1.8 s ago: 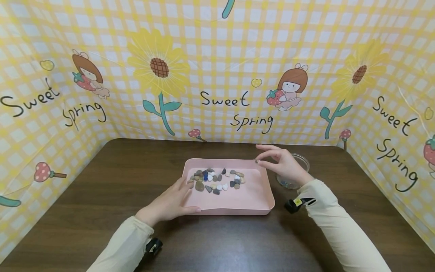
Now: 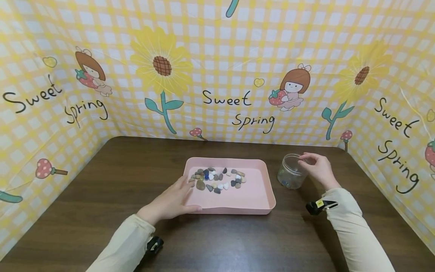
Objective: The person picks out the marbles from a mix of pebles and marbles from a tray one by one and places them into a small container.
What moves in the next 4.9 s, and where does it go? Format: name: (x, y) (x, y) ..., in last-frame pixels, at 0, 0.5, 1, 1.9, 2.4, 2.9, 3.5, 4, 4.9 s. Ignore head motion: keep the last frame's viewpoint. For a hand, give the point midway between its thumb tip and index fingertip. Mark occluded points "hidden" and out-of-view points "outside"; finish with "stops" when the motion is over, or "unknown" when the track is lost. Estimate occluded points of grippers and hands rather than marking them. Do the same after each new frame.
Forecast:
blue glass marble: (207, 174) (207, 174) (207, 174) (207, 174) (206, 175) (206, 175) (206, 172) (210, 169) (228, 162)
right hand: (291, 160) (277, 150) (232, 155) (204, 169) (200, 177) (200, 178) (201, 174) (204, 168) (221, 162)

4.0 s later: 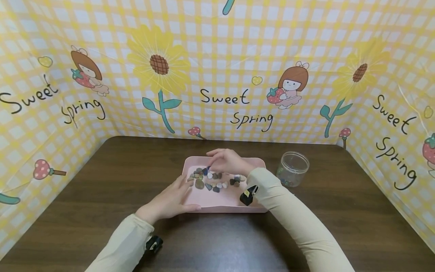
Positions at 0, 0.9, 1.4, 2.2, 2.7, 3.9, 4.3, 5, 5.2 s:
blue glass marble: (208, 168) (226, 161) (240, 161) (275, 155) (288, 155) hidden hidden hidden hidden
right hand: (203, 167) (219, 161) (233, 161) (267, 154) (280, 155) (293, 156) (269, 151) (224, 156) (216, 157)

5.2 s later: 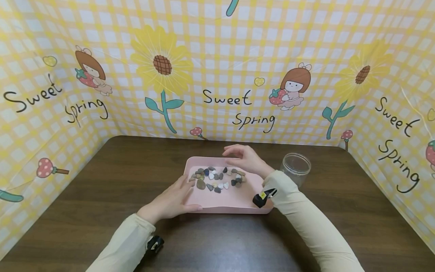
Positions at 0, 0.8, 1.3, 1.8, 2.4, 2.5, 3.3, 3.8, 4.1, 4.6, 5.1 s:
dark teal glass marble: (207, 177) (207, 177) (206, 176) (206, 176) (206, 171) (207, 170) (219, 163) (226, 161) (231, 160) (243, 159) (254, 160)
right hand: (218, 158) (201, 170) (200, 172) (200, 174) (201, 170) (202, 169) (212, 162) (220, 160) (225, 160) (237, 159) (247, 161)

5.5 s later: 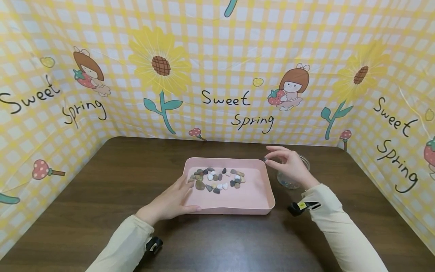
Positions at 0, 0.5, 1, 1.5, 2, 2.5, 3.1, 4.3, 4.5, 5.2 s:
dark teal glass marble: (265, 160) (280, 158) (292, 158) (296, 158) hidden hidden hidden hidden hidden hidden
right hand: (258, 160) (273, 157) (284, 156) (289, 157) (289, 155) (256, 150) (219, 157) (197, 174) (195, 176) (195, 179)

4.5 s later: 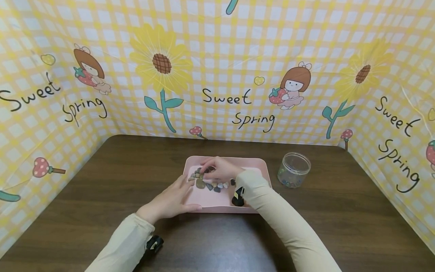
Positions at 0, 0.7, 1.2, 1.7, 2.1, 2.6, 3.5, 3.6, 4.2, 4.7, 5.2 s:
yellow-green glass marble: (201, 177) (201, 176) (201, 174) (204, 169) (208, 167) (218, 164) (248, 158) (252, 157) (275, 153) (290, 154) (295, 156)
right hand: (196, 175) (196, 177) (196, 174) (199, 168) (202, 166) (212, 164) (240, 158) (243, 157) (267, 153) (282, 153) (288, 156)

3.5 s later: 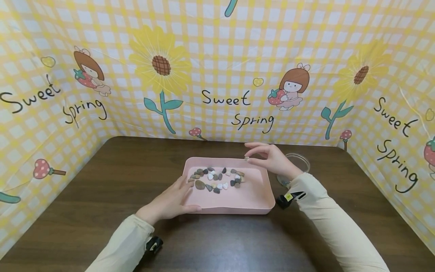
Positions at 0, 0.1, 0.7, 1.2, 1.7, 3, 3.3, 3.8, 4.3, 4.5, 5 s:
yellow-green glass marble: (247, 159) (251, 158) (274, 154) (289, 155) (294, 157) hidden hidden hidden hidden hidden hidden
right hand: (239, 158) (243, 158) (266, 154) (281, 154) (287, 156) (277, 150) (258, 150) (229, 155) (210, 161) (205, 163) (198, 169)

